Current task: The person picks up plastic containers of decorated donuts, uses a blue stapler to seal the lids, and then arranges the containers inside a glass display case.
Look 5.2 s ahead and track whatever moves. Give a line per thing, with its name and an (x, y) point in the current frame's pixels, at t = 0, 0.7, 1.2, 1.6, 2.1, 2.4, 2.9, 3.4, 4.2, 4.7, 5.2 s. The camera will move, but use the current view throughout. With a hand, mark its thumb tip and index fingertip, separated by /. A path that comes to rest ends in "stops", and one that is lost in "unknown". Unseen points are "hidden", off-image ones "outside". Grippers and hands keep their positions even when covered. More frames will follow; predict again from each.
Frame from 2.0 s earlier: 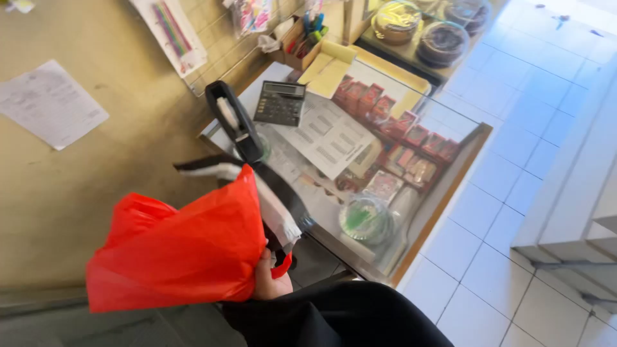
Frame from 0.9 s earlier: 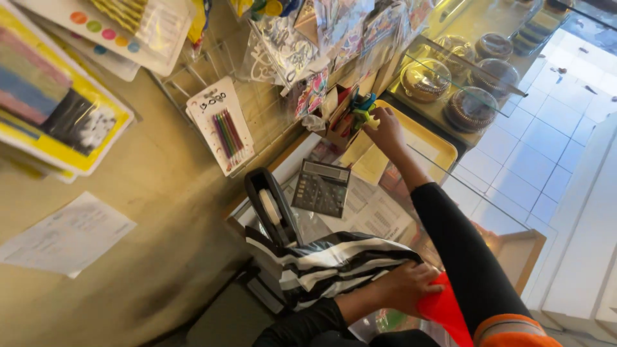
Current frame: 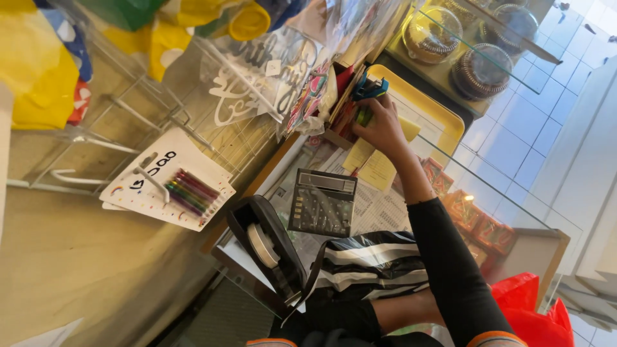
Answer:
bunch of red and black-and-white striped plastic bags: (410, 270) (403, 269) (404, 271) (405, 268) (406, 272) (485, 307) (461, 272) (472, 267) (445, 242) (437, 238) (434, 240)
blue stapler: (368, 89) (368, 89) (368, 89) (368, 79) (433, 87) outside outside outside (489, 237) (475, 232) (468, 228)
small green staple box: (363, 116) (351, 110) (403, 99) (394, 83) (465, 91) outside outside outside hidden hidden (487, 233)
left hand: (398, 321)/(410, 302) (475, 325)/(487, 313) (474, 314)/(488, 298) (479, 330)/(495, 300) (481, 345)/(496, 292) (505, 340)/(495, 300) (477, 288)/(506, 270) (503, 292)/(504, 271) (503, 269)/(479, 249) (507, 245)/(476, 234) (506, 235)/(466, 235)
right hand: (356, 122)/(363, 102) (348, 124)/(353, 102) (411, 82)/(401, 80) (378, 77)/(390, 68) (445, 84)/(455, 78) outside outside outside (501, 247)/(508, 216) (507, 239)/(484, 215) (524, 232)/(485, 212)

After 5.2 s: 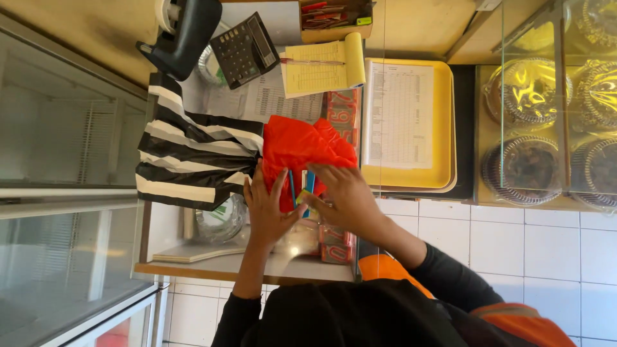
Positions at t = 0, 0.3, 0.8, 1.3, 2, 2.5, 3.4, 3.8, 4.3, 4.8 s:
small green staple box: (305, 198) (317, 205) stops
pen with red cap: (311, 62) (302, 58) (432, 81) (383, 105) (423, 209) (320, 276) (439, 164) (339, 194) (318, 202) (373, 191)
white printed paper forms: (398, 116) (398, 116) (398, 116) (404, 114) (435, 195) (342, 176) (355, 166) (311, 194) (313, 197) (321, 200)
left hand: (307, 207)/(282, 168) (304, 201)/(281, 165) (308, 206)/(281, 169) (303, 210)/(281, 186) (407, 217)/(406, 226) (330, 244)/(330, 240) (360, 246)/(355, 206) (247, 250)/(255, 226) (251, 256)/(232, 224) (354, 271)/(352, 261)
right hand: (303, 196)/(306, 163) (318, 65)/(320, 54) (405, 100)/(413, 101) (375, 131)/(386, 127) (393, 247)/(413, 245) (309, 295)/(317, 280) (389, 219)/(403, 204) (319, 243)/(336, 230) (307, 233)/(316, 228) (360, 222)/(359, 218)

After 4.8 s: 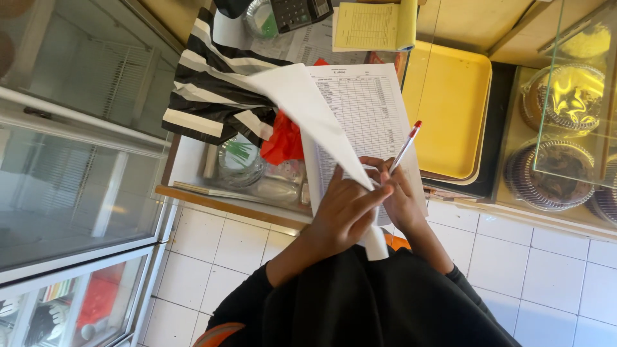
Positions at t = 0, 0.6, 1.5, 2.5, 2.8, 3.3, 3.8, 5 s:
bunch of red and black-and-white striped plastic bags: (251, 108) (251, 108) (251, 108) (251, 108) (251, 108) (251, 108) (294, 105) (314, 109)
pen with red cap: (404, 149) (477, 150) (395, 151) (399, 158) (406, 158) (352, 189) (524, 165) (443, 126)
white printed paper forms: (355, 143) (363, 136) (359, 139) (357, 138) (357, 138) (379, 140) (467, 138) (452, 116)
left hand: (383, 203)/(389, 181) (401, 229)/(416, 204) (293, 80)/(291, 64) (306, 90)/(297, 67) (306, 89)/(296, 69) (352, 83)/(343, 74) (368, 106)/(369, 72) (322, 134)/(305, 86)
right hand: (386, 178)/(384, 175) (457, 136)/(451, 139) (369, 129)/(378, 133) (373, 134)/(380, 142) (381, 129)/(385, 135) (321, 181)/(347, 163) (486, 145)/(517, 133) (376, 159)/(387, 142)

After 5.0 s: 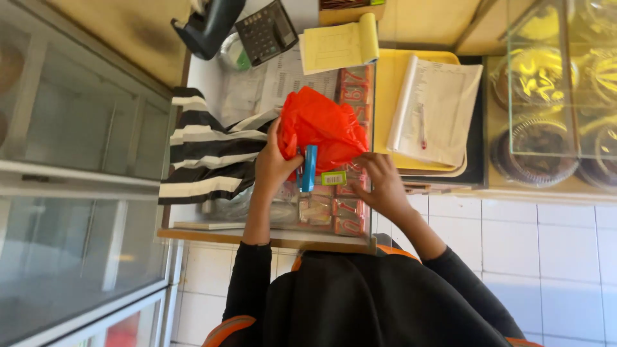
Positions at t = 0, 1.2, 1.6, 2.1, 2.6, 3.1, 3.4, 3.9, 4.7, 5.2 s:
bunch of red and black-and-white striped plastic bags: (294, 133) outside outside outside outside outside hidden outside outside outside
blue stapler: (308, 169) outside outside outside outside outside outside outside outside outside
small green staple box: (334, 178) hidden hidden outside outside outside outside outside outside outside
left hand: (303, 157)/(279, 116) outside outside outside outside outside unknown
right hand: (358, 173)/(365, 155) outside outside outside outside outside outside outside outside unknown

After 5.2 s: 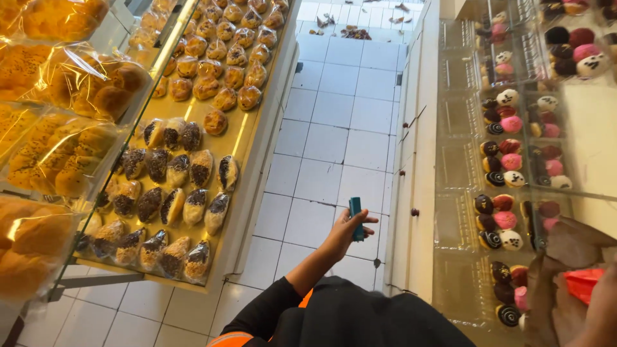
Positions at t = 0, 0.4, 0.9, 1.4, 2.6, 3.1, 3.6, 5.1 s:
blue stapler: (356, 219) (333, 199) (451, 132) (555, 176) (577, 218) (561, 172) (548, 135) (537, 111)
small green staple box: (529, 259) (555, 240) (586, 218) stops
clear plastic container of decorated donuts: (575, 52) (575, 52) (575, 52) (575, 52) (576, 46) (539, 57) (522, 57) (495, 82)
left hand: (366, 213)/(366, 213) (339, 189)/(341, 193) (456, 122)/(463, 120) (484, 115)/(481, 117) (551, 69)/(542, 80) (524, 73)/(512, 72) (492, 71)/(499, 67) (470, 73)/(480, 67)

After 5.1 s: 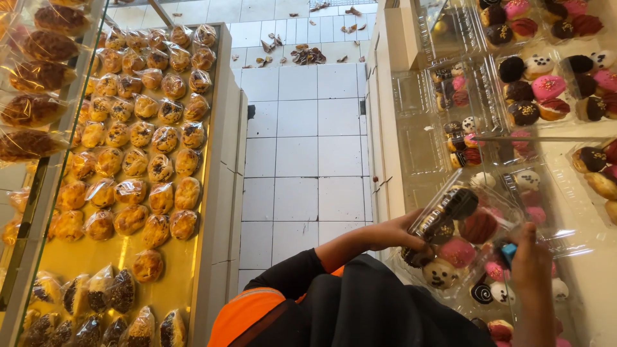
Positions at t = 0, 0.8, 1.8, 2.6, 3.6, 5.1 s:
blue stapler: (516, 254) (520, 326) outside outside (428, 261) hidden
clear plastic container of decorated donuts: (459, 234) (508, 249) (586, 322) (586, 322) (586, 322) hidden
clear plastic container of decorated donuts: (598, 175) (598, 175) (610, 166) (487, 220) (412, 209) hidden
left hand: (425, 247)/(437, 210) (460, 248)/(473, 233) (588, 178)/(561, 188) (445, 214)/(453, 215) (396, 208)/(391, 184) (600, 305)/(610, 290)
right hand: (526, 227)/(500, 242) (558, 313)/(524, 278) outside outside/(603, 330) (437, 248)/(431, 261) unknown

